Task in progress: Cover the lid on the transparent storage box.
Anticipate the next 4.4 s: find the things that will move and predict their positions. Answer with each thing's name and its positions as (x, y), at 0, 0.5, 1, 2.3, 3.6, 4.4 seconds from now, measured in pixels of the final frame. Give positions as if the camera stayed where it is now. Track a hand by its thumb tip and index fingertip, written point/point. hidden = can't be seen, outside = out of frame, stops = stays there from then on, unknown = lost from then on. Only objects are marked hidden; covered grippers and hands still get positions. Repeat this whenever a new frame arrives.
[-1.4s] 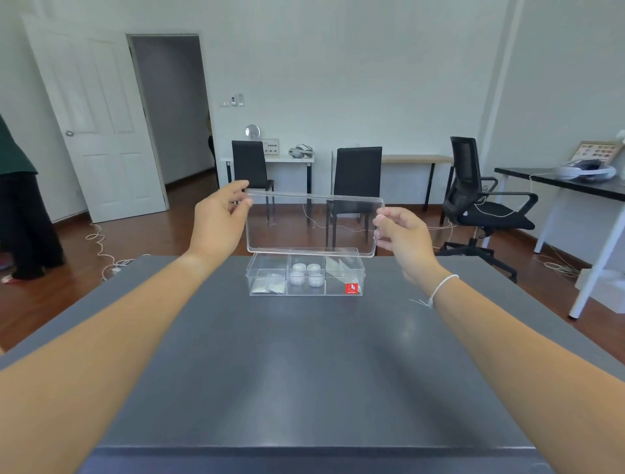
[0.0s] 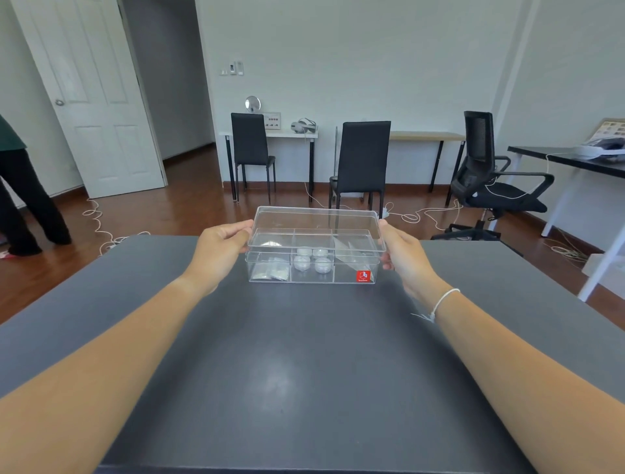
transparent plastic box lid: (315, 229) (314, 236) (313, 237) stops
left hand: (247, 228)/(253, 219) (248, 233)/(254, 230) (253, 244)/(251, 230) (253, 253)/(251, 235) (248, 248)/(251, 240) (257, 255)/(253, 239)
right hand: (383, 219)/(372, 225) (381, 219)/(357, 238) (377, 225)/(357, 240) (369, 255)/(376, 230) (368, 256)/(367, 238) (367, 258)/(367, 240)

